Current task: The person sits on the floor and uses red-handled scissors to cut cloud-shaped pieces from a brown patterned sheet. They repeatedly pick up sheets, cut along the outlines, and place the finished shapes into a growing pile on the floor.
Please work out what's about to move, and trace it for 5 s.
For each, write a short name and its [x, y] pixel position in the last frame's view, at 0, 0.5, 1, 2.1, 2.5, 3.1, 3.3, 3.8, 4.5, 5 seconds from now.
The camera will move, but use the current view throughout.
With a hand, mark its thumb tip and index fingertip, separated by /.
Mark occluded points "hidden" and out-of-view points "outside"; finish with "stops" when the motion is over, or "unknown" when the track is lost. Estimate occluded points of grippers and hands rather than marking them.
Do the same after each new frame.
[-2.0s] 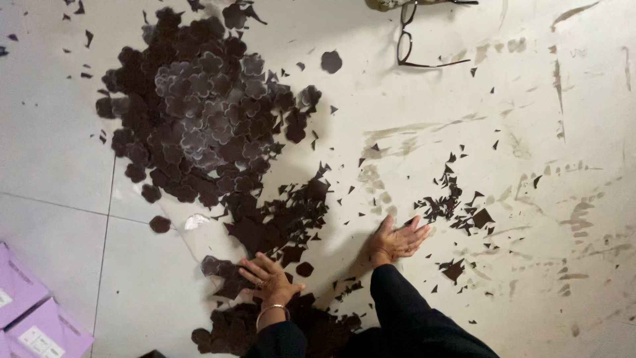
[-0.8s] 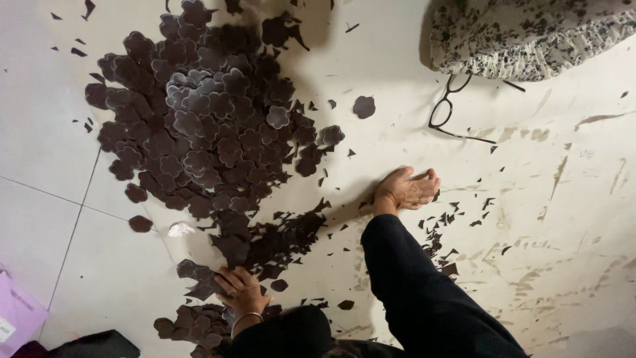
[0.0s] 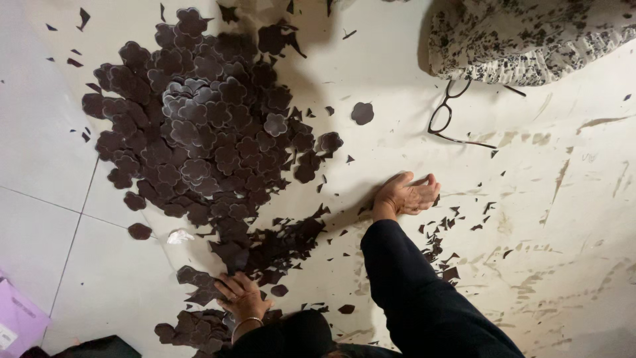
left hand: [277, 300]/[234, 269] [276, 301]/[234, 269] [277, 301]/[234, 267] [275, 289]/[242, 251] [276, 325]/[260, 314] outside outside outside outside outside
right hand: [413, 171]/[437, 173] [414, 170]/[438, 173] [414, 170]/[438, 173] [410, 162]/[443, 164] [402, 251]/[411, 229] [383, 347]/[383, 342] outside/[396, 357] [434, 340]/[433, 332] outside outside

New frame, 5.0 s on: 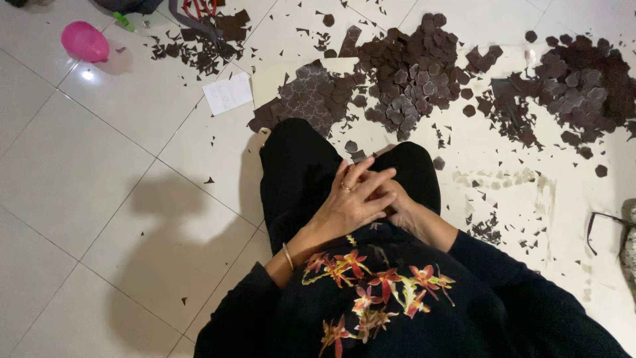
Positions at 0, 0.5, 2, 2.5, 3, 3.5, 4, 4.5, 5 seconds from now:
left hand: [381, 219]/[393, 198] [377, 225]/[379, 217] [400, 9]/outside [428, 20]/outside [414, 26]/outside [410, 26]/outside [399, 25]/[372, 25] [403, 20]/[377, 19] [432, 21]/[413, 26]
right hand: [367, 178]/[355, 181] [354, 177]/[345, 186] [479, 88]/[491, 111] [469, 104]/[483, 123] [467, 101]/[481, 121] [462, 104]/[476, 124] [454, 105]/[466, 125] [452, 104]/[463, 122] [434, 114]/[430, 107]

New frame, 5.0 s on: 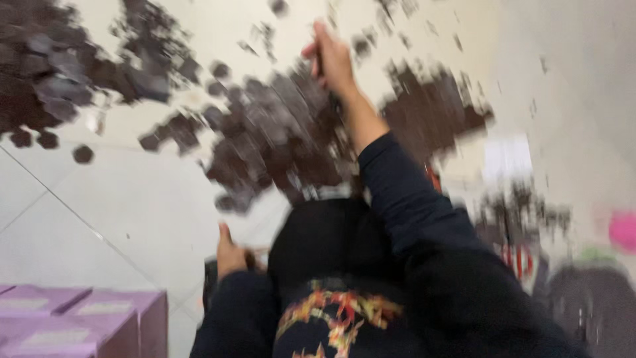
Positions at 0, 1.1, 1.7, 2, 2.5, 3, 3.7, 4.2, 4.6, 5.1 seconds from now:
red-handled scissors: [516, 254] [516, 254] [516, 254] [516, 254] [516, 254] [516, 254] [494, 260] [494, 263] [520, 314] [418, 292]
small brown flower-shaped cutout: hidden hidden hidden hidden hidden [339, 257] [324, 249] [364, 256] [386, 301] [375, 286]
left hand: [226, 219]/[238, 232] [317, 254]/[326, 240] [338, 269]/[342, 256] [339, 266]/[341, 257] [338, 265]/[339, 255] [336, 262]/[337, 252] [320, 245]/[322, 235] [359, 271]/[360, 249] [380, 309]/[385, 292] [365, 284]/[366, 276]
right hand: [316, 23]/[302, 56] [344, 212]/[348, 202] [340, 192]/[364, 163] [342, 183]/[354, 168] [319, 174]/[349, 156] [444, 178]/[460, 169] [475, 255]/[488, 258] [499, 250]/[496, 242] [497, 335]/[502, 278] [396, 304]/[404, 268]

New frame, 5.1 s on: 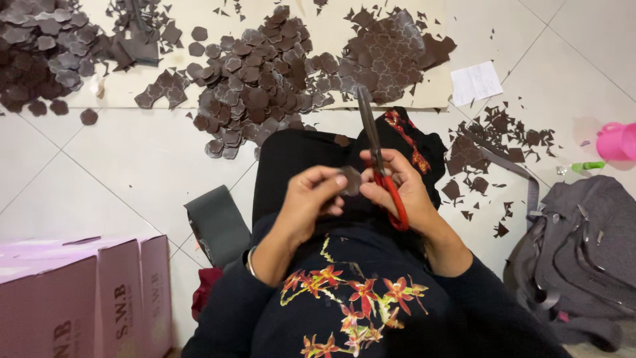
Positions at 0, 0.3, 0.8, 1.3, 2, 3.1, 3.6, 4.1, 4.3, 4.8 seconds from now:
red-handled scissors: [381, 169] [385, 174] [379, 173] [376, 177] [389, 102] [360, 96] [361, 83] [361, 160] [364, 178] [391, 181]
small brown flower-shaped cutout: [347, 181] [275, 141] [346, 176] [320, 164] hidden hidden hidden hidden hidden hidden
brown strip with flower outlines: hidden hidden hidden hidden [354, 78] [353, 73] [354, 71] [331, 171] [339, 188] [340, 164]
left hand: [337, 178]/[338, 175] [267, 117]/[271, 111] [339, 177]/[336, 128] [318, 168]/[314, 164] [313, 189]/[280, 142] [321, 188]/[284, 145] [320, 186]/[284, 142] [311, 143]/[337, 160] [341, 169]/[344, 168] [339, 170]/[340, 163]
right hand: [365, 190]/[369, 156] [369, 190]/[372, 153] [359, 188]/[369, 155] [361, 185]/[365, 161] [376, 107]/[388, 87] [359, 101]/[357, 86] [353, 96]/[362, 72] [370, 161]/[357, 140] [371, 177]/[367, 154] [391, 198]/[386, 176]

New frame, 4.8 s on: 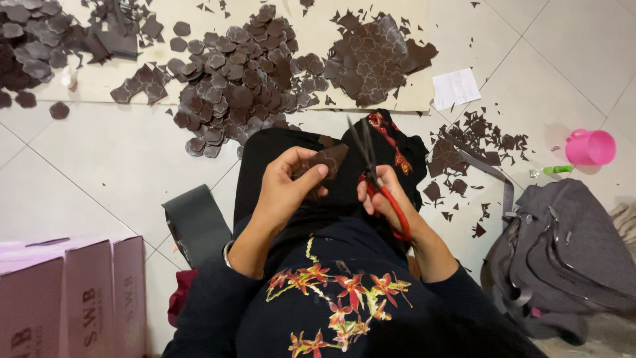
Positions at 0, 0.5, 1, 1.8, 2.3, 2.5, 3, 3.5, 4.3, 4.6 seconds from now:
red-handled scissors: [374, 181] [358, 204] [358, 207] [357, 207] [361, 209] [363, 199] [366, 202] [358, 210] stops
brown strip with flower outlines: [324, 163] [324, 170] [325, 178] [326, 184] [325, 182] [327, 175] [323, 161] [329, 166] [307, 153] [302, 155]
left hand: [323, 169]/[323, 162] [327, 172]/[324, 173] [330, 182]/[325, 184] [334, 187]/[327, 190] [334, 188]/[329, 191] [323, 171]/[332, 169] [316, 171]/[311, 141] [322, 173]/[308, 142] [310, 165]/[308, 158] [315, 168]/[307, 157]
right hand: [374, 198]/[369, 176] [354, 226]/[354, 191] [361, 231]/[356, 196] [372, 232]/[351, 190] [368, 224]/[352, 193] [372, 218]/[361, 173] [369, 229]/[363, 164] [363, 241]/[357, 169] [358, 236]/[353, 165] [352, 238]/[350, 166]

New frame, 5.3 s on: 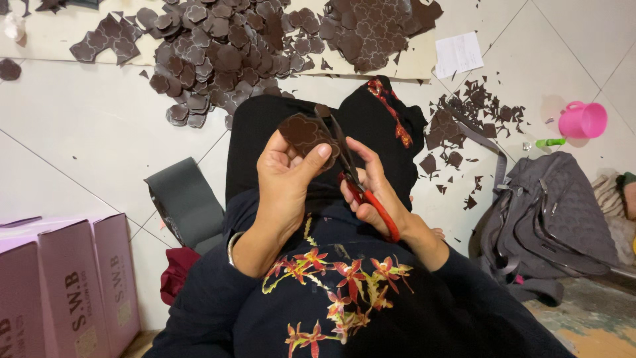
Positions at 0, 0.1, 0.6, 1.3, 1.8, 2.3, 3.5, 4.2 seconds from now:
red-handled scissors: [356, 181] [356, 181] [359, 186] [362, 182] [365, 190] [363, 189] [364, 191] [372, 179]
right hand: [364, 214]/[351, 139] [366, 213]/[352, 139] [373, 212]/[350, 140] [384, 212]/[359, 136] [377, 222]/[358, 140] [378, 220]/[355, 147] [377, 223]/[357, 145] [384, 217]/[351, 152]

